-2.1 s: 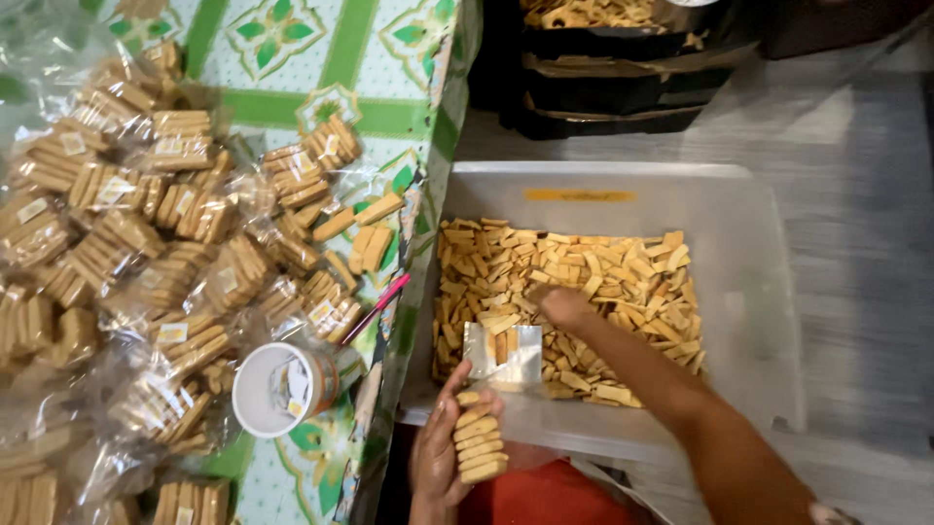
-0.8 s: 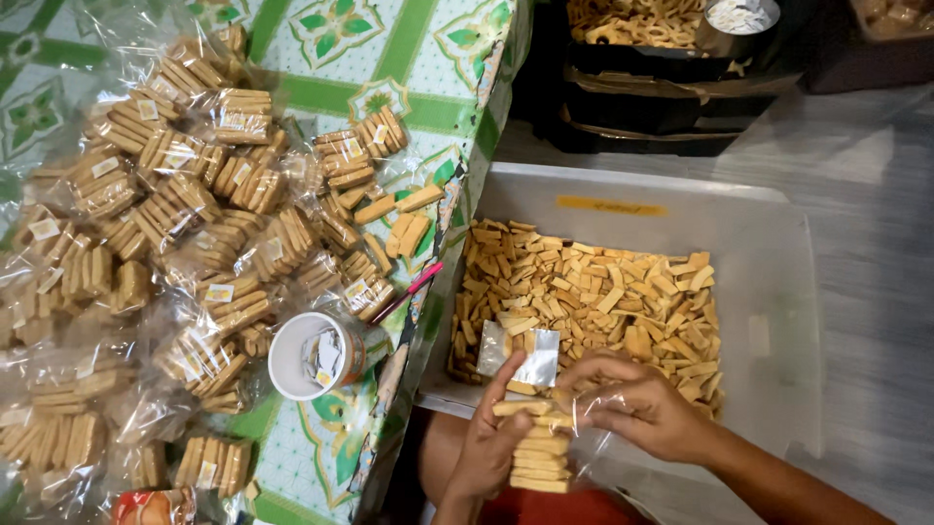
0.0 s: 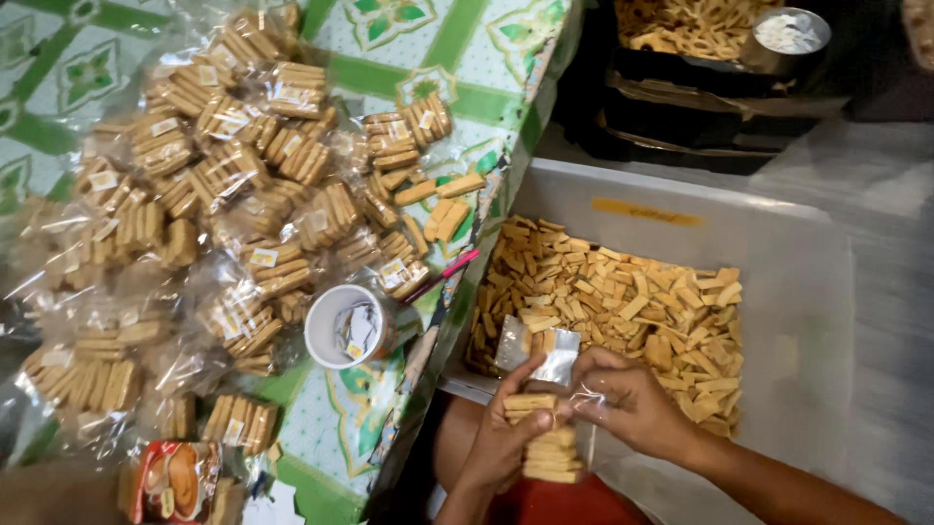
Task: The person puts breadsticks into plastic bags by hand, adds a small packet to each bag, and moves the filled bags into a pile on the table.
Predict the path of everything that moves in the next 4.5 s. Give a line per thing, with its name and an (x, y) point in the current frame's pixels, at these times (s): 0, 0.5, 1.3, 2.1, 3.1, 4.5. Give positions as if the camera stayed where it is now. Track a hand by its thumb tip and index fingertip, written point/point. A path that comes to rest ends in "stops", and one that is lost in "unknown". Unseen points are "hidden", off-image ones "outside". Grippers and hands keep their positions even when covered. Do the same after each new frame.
clear bag of breadsticks: (547, 435) (494, 439) (458, 462) (436, 497) outside (215, 248)
small white and yellow packet: hidden hidden (328, 341) (432, 501) hidden (206, 241)
heap of bagged breadsticks: (226, 175) (226, 175) (226, 175) (226, 175) (226, 175) (163, 176)
left hand: (546, 413)/(538, 361) (471, 409)/(480, 379) (421, 439)/(441, 410) (444, 457)/(441, 408) (465, 479)/(465, 430) (229, 292)/(155, 259)
right hand: (574, 411)/(568, 404) (523, 317)/(520, 305) (327, 330)/(321, 326) (457, 502)/(430, 507) outside (245, 270)/(188, 222)

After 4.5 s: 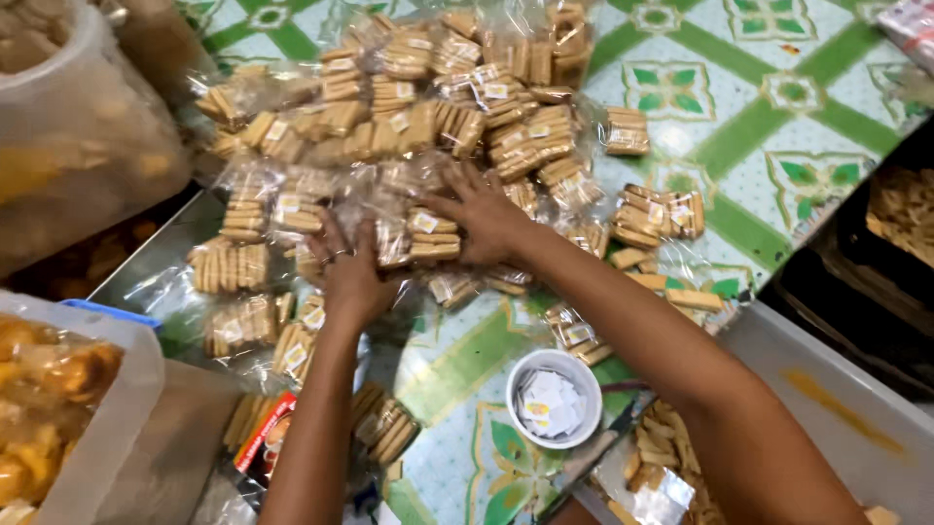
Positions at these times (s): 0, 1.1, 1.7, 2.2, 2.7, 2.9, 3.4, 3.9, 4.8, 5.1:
clear bag of breadsticks: (426, 233) (465, 304) stops
small white and yellow packet: (423, 223) (454, 301) stops
clear plastic bag: hidden hidden hidden (678, 517) outside outside (677, 483) (693, 473) (698, 472) (703, 474)
heap of bagged breadsticks: (409, 139) (438, 201) stops
left hand: (413, 282)/(368, 216) (411, 381)/(379, 344) outside/(468, 524) outside outside outside (687, 484)/(693, 467) (679, 481)/(698, 476) (687, 484)/(706, 478) (690, 479)/(708, 475)
right hand: (446, 272)/(422, 199) (603, 275)/(597, 257) (719, 426)/(723, 420) (712, 522)/(711, 521) outside/(743, 496) (700, 441)/(694, 427) (798, 519)/(794, 479) (752, 456)/(762, 463) (782, 442)/(786, 426) (772, 460)/(772, 448)

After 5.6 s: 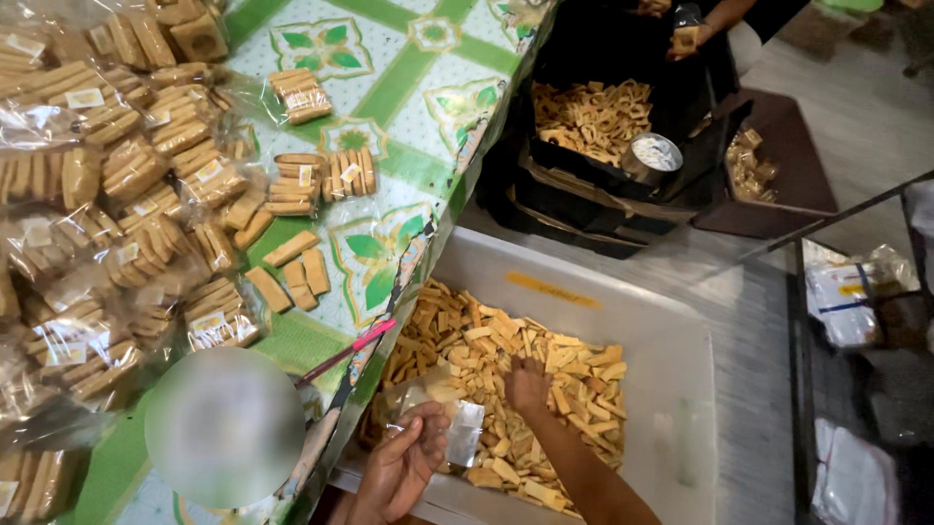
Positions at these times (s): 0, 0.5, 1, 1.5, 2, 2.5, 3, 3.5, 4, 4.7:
right hand: (506, 373)/(513, 359) (514, 493)/(518, 494) (518, 459)/(511, 437) (532, 386)/(522, 369) (528, 392)/(516, 384) (538, 405)/(529, 401) (536, 405)/(522, 398) (538, 424)/(526, 406) (551, 421)/(547, 398) (550, 427)/(542, 401)

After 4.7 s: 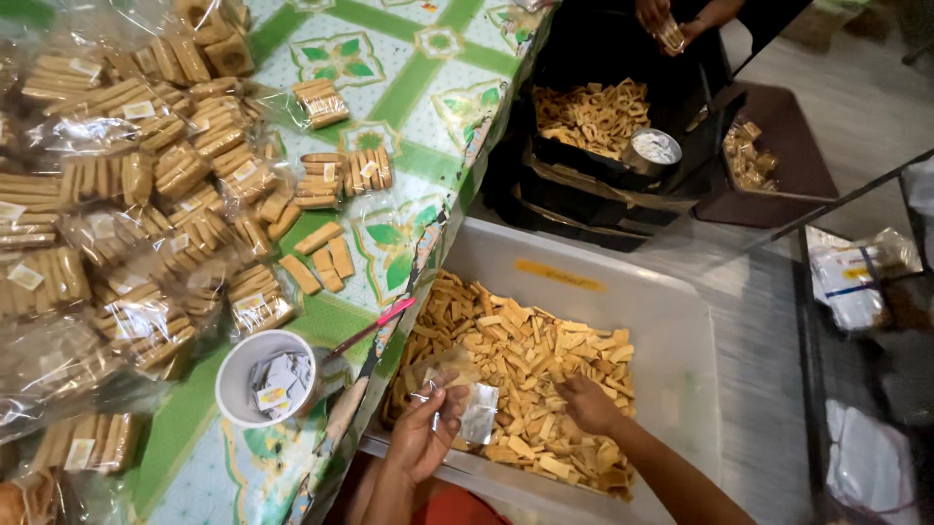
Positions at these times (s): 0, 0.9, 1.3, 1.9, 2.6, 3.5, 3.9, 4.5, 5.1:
clear plastic bag: (442, 385) (471, 388) (473, 395) (482, 410) (491, 418) (502, 417) (506, 421) (512, 422) (514, 421)
handful of breadsticks: (563, 397) (514, 460) (531, 426) (525, 444) (508, 438) (498, 428) (486, 418) (493, 424) (492, 422)
left hand: (439, 391)/(451, 375) (461, 387)/(473, 377) (480, 399)/(482, 380) (472, 399)/(488, 398) (486, 414)/(493, 402) (482, 407)/(489, 393) (514, 424)/(518, 405) (465, 405)/(480, 379) (494, 419)/(490, 373)
right hand: (563, 411)/(555, 386) (531, 474)/(535, 470) (534, 443)/(546, 407) (528, 457)/(536, 423) (508, 464)/(516, 412) (515, 453)/(530, 417) (507, 452)/(528, 394) (514, 461)/(530, 417) (534, 451)/(525, 422)

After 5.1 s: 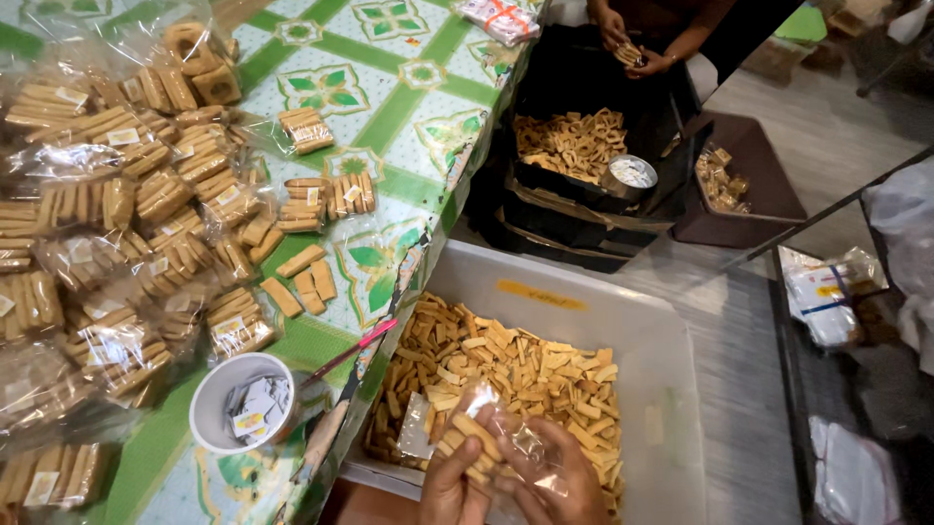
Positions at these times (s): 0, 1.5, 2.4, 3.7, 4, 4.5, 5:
clear plastic bag: (493, 445) (470, 417) (439, 396) (471, 406) (472, 406) (471, 406) (450, 414)
handful of breadsticks: (471, 446) (453, 417) (422, 396) (456, 412) (458, 412) (458, 410) (438, 412)
left hand: (474, 443)/(470, 396) (468, 416)/(469, 396) (414, 381)/(426, 365) (453, 400)/(468, 376) (466, 402)/(479, 380) (469, 403)/(475, 386) (446, 405)/(455, 395)
right hand: (513, 476)/(503, 446) (489, 456)/(485, 404) (514, 392)/(519, 384) (496, 418)/(500, 385) (490, 417)/(480, 388) (484, 428)/(482, 388) (481, 430)/(479, 394)

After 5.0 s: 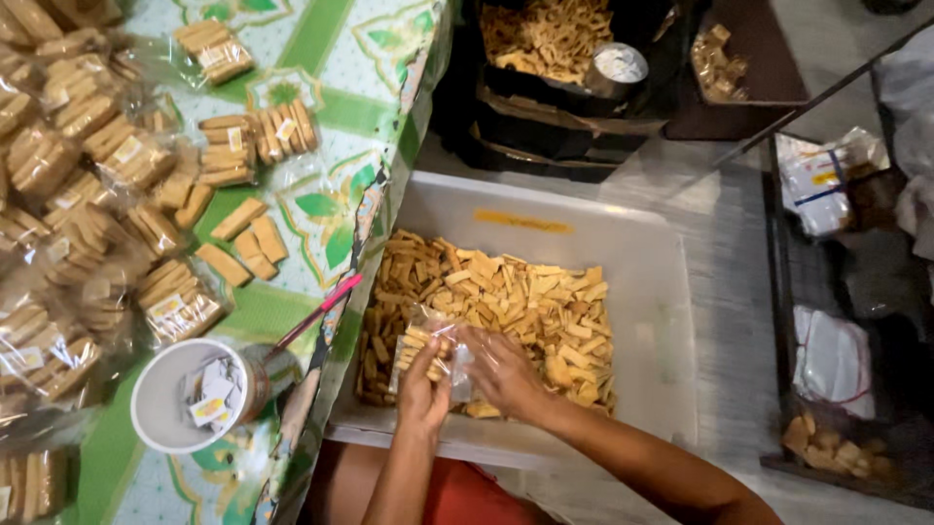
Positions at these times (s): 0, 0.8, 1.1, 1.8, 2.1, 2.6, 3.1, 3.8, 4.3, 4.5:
clear plastic bag: (435, 354) (430, 363) (431, 358) (457, 367) (454, 364) (464, 368) (506, 445) (477, 424) (435, 383) (438, 386)
handful of breadsticks: (422, 354) (411, 366) (414, 360) (437, 371) (439, 374) (451, 377) (500, 452) (475, 441) (421, 397) (422, 398)
single breadstick: hidden hidden (523, 321) (468, 351) (448, 351) (457, 344) (503, 414) (461, 385) (406, 365) (407, 369)
left hand: (431, 345)/(439, 334) (412, 350)/(421, 331) (407, 345)/(415, 330) (432, 351)/(443, 331) (438, 355)/(442, 335) (458, 362)/(463, 342) (439, 479)/(443, 344) (474, 401)/(487, 359) (410, 366)/(413, 338) (410, 369)/(414, 336)
right hand: (467, 369)/(462, 334) (522, 331)/(519, 320) (521, 332)/(528, 325) (491, 368)/(491, 347) (478, 369)/(472, 344) (485, 353)/(487, 346) (547, 443)/(568, 458) (497, 398)/(508, 385) (530, 409)/(526, 366) (517, 406)/(522, 374)

